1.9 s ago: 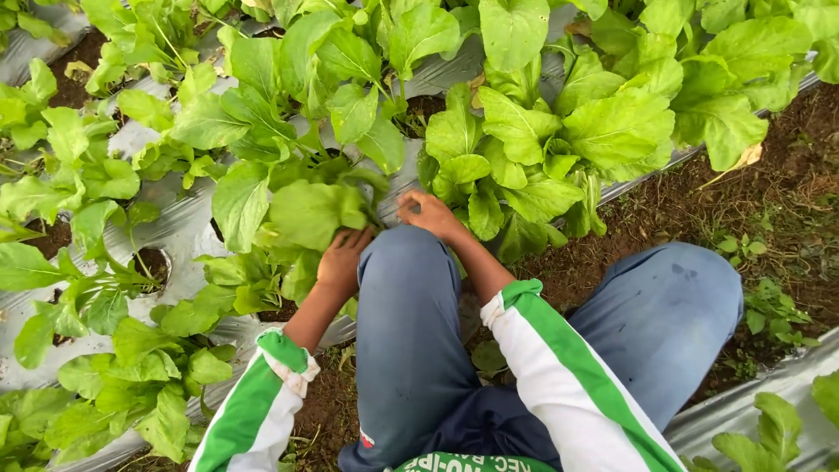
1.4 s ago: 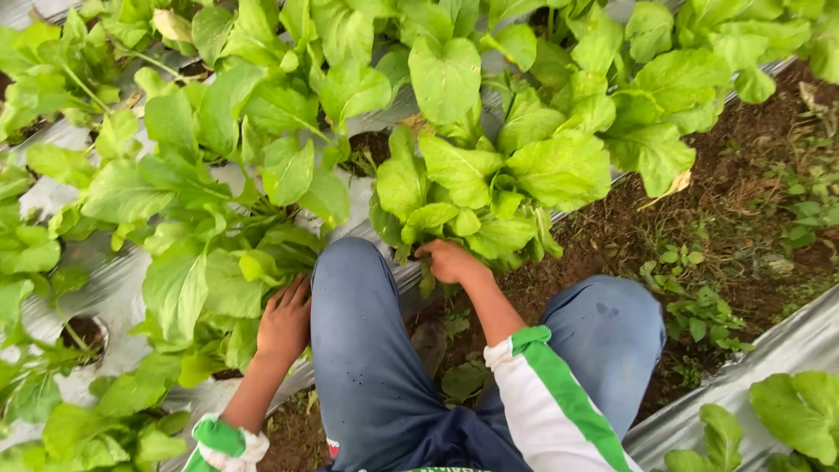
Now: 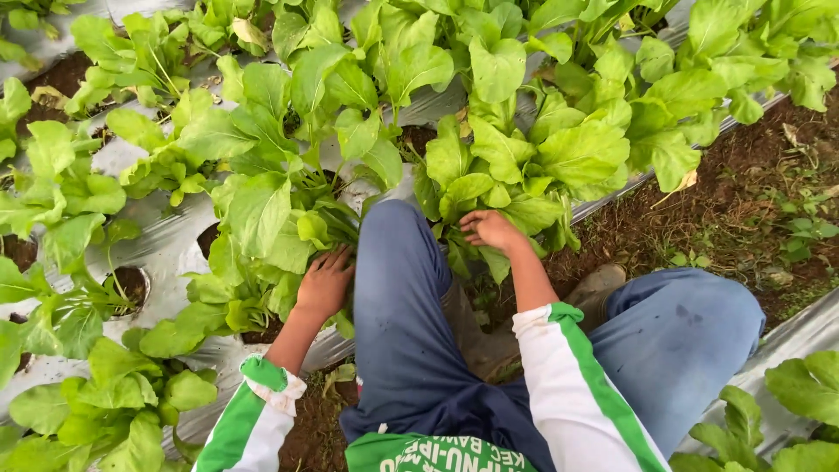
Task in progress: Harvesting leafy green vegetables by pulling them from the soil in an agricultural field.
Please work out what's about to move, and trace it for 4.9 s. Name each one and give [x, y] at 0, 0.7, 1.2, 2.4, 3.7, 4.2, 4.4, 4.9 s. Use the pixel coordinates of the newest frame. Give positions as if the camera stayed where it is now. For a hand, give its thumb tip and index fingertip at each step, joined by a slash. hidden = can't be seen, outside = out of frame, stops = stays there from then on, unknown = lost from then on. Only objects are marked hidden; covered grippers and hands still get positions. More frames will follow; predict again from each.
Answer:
long-stemmed mustard green plant: [291, 125] [291, 125] [254, 117] [228, 154] [223, 192] [220, 192] [223, 194] [231, 196]
left hand: [344, 286]/[355, 265] [369, 197]/[377, 199] [319, 190]/[326, 176] [307, 225]/[305, 174] [311, 239]/[311, 196] [304, 238]/[306, 195] [303, 241]/[311, 197] [295, 246]/[317, 204]
right hand: [472, 224]/[459, 225] [372, 218]/[371, 217] [335, 257]/[312, 252] [329, 193]/[328, 192] [323, 189]/[330, 180] [322, 172]/[324, 175] [324, 178]/[324, 179] [319, 183]/[323, 185]

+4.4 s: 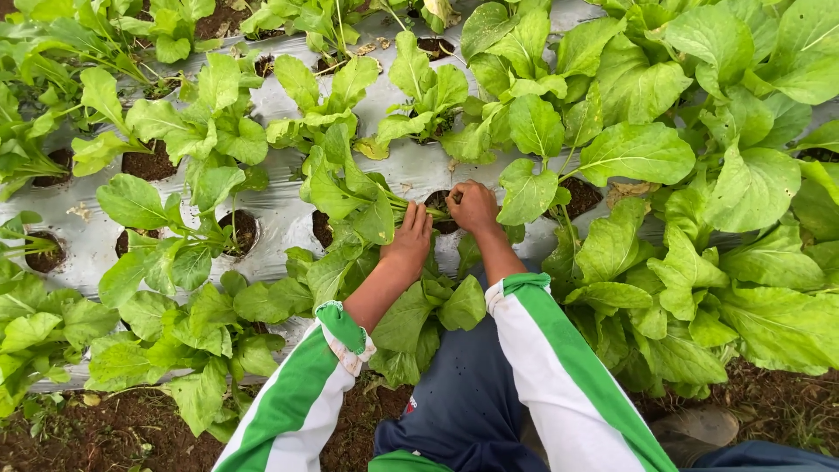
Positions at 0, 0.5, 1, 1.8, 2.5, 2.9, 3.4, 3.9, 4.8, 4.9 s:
right hand: [450, 198]/[450, 200] [444, 204]/[447, 206] [462, 187]/[464, 187] [448, 204]/[456, 199] [464, 193]/[461, 190] [462, 203]/[465, 201] [455, 195]/[458, 190] [447, 205]/[447, 200] [472, 185]/[473, 184] [474, 178]/[474, 177]

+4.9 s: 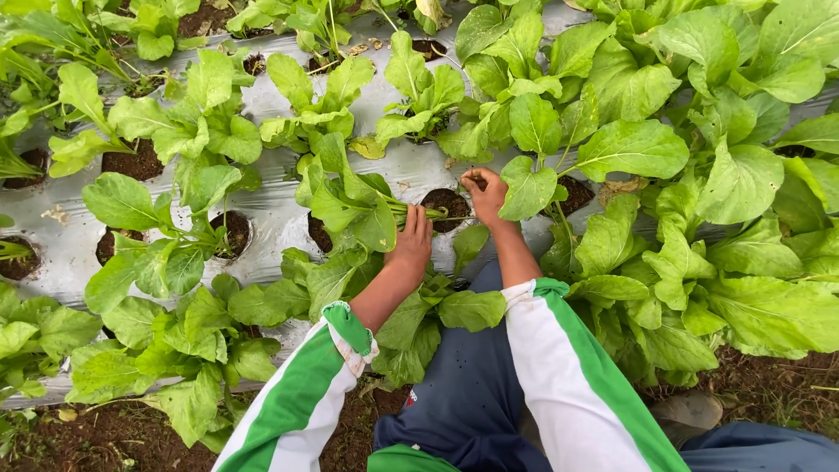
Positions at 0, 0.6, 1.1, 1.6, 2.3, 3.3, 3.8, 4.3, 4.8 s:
small green leaf with holes: hidden hidden hidden hidden hidden [437, 214] [437, 214] [426, 201] [458, 181]
long-stemmed mustard green plant: [350, 195] [350, 197] [354, 196] [372, 179] [342, 177] [348, 188] [340, 187] [334, 185] [333, 185]
left hand: [394, 259]/[431, 223] [394, 257]/[431, 224] [389, 253]/[431, 225] [399, 240]/[442, 224] [417, 252]/[432, 221] [424, 245]/[441, 225] [419, 243]/[410, 237] [429, 240]/[418, 228] [424, 244]/[420, 224]
right hand: [460, 177]/[461, 176] [470, 188]/[464, 185] [462, 214]/[463, 205] [460, 210]/[465, 205] [463, 216]/[478, 212] [467, 173]/[447, 201] [457, 186]/[451, 193] [438, 217]/[439, 199] [442, 211]/[446, 205]

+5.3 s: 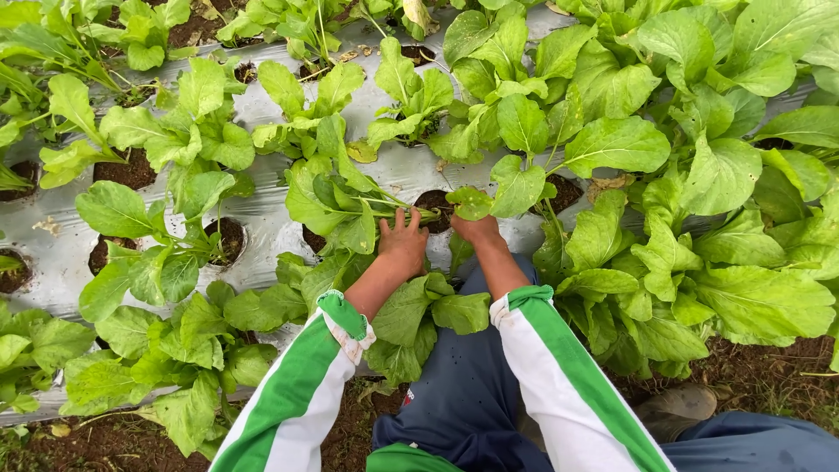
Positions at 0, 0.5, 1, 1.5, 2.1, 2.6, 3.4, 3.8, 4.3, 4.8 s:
small green leaf with holes: [469, 202] [443, 215] [491, 181] [494, 170] [433, 231] [477, 165] [510, 170] [463, 179] [457, 173] [429, 189]
left hand: [425, 270]/[423, 231] [423, 267]/[421, 235] [421, 265]/[423, 233] [418, 255]/[424, 233] stops
right hand: [449, 212]/[455, 208] [456, 205]/[451, 211] [477, 189]/[479, 185] [461, 204]/[468, 199] [455, 205]/[453, 206] [460, 203]/[459, 197] [467, 192]/[471, 186] [456, 222]/[455, 215] [454, 223]/[452, 217] [447, 231]/[443, 224]

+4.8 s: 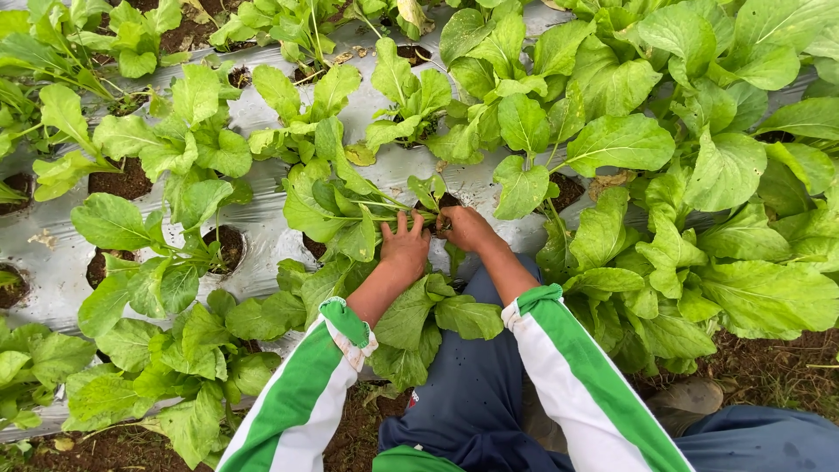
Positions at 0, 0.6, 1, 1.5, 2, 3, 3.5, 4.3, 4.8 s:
small green leaf with holes: [426, 190] [462, 167] [415, 192] [479, 187] [561, 341] [604, 423] stops
long-stemmed mustard green plant: [333, 202] [333, 202] [333, 202] [373, 157] hidden hidden hidden [398, 182] [398, 182]
left hand: [417, 254]/[424, 233] [417, 254]/[424, 233] [419, 256]/[425, 234] [462, 265]/[452, 226] [638, 364]/[642, 334] [709, 379]/[721, 384] [680, 451]/[691, 462] [578, 384]/[587, 364] [601, 339]/[611, 332]
right hand: [445, 232]/[441, 225] [457, 209]/[455, 204] [457, 220]/[449, 211] [508, 223]/[520, 213] [693, 372]/[690, 365] [780, 394]/[774, 396] [780, 402]/[781, 383] [822, 410]/[810, 388] [822, 435]/[819, 408]

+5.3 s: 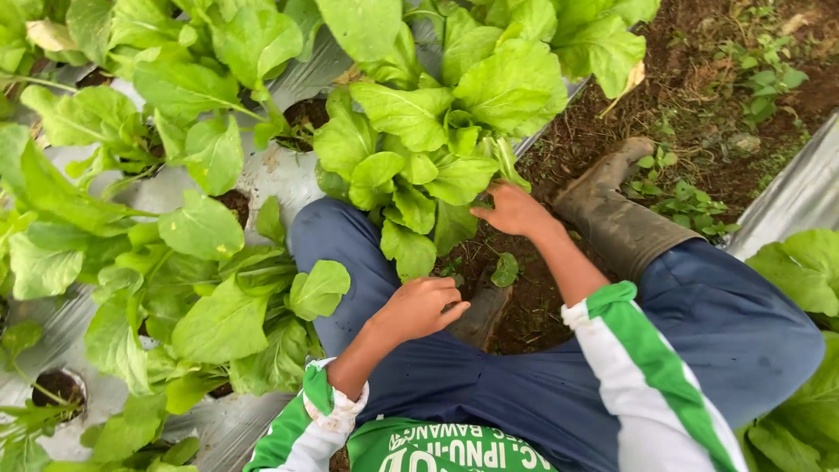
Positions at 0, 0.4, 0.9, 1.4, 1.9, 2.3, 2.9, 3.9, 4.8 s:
bushy broad-leaved mustard green plant: [419, 157] [413, 151] [410, 142] [407, 130] [412, 132] [416, 130] stops
left hand: [462, 300]/[455, 308] [427, 278]/[432, 243] [387, 220]/[396, 191] [373, 189]/[385, 178] [366, 204]/[384, 187] [366, 193]/[381, 184] [373, 194]/[375, 196] [371, 193]/[375, 193] [371, 191]/[376, 188]
right hand: [472, 211]/[479, 202] [416, 178]/[447, 177] [437, 180]/[438, 181] [415, 244]/[424, 222] [384, 221]/[393, 216] [391, 220]/[393, 214] [396, 216]/[394, 212] [399, 212]/[394, 206] [398, 209]/[404, 210]

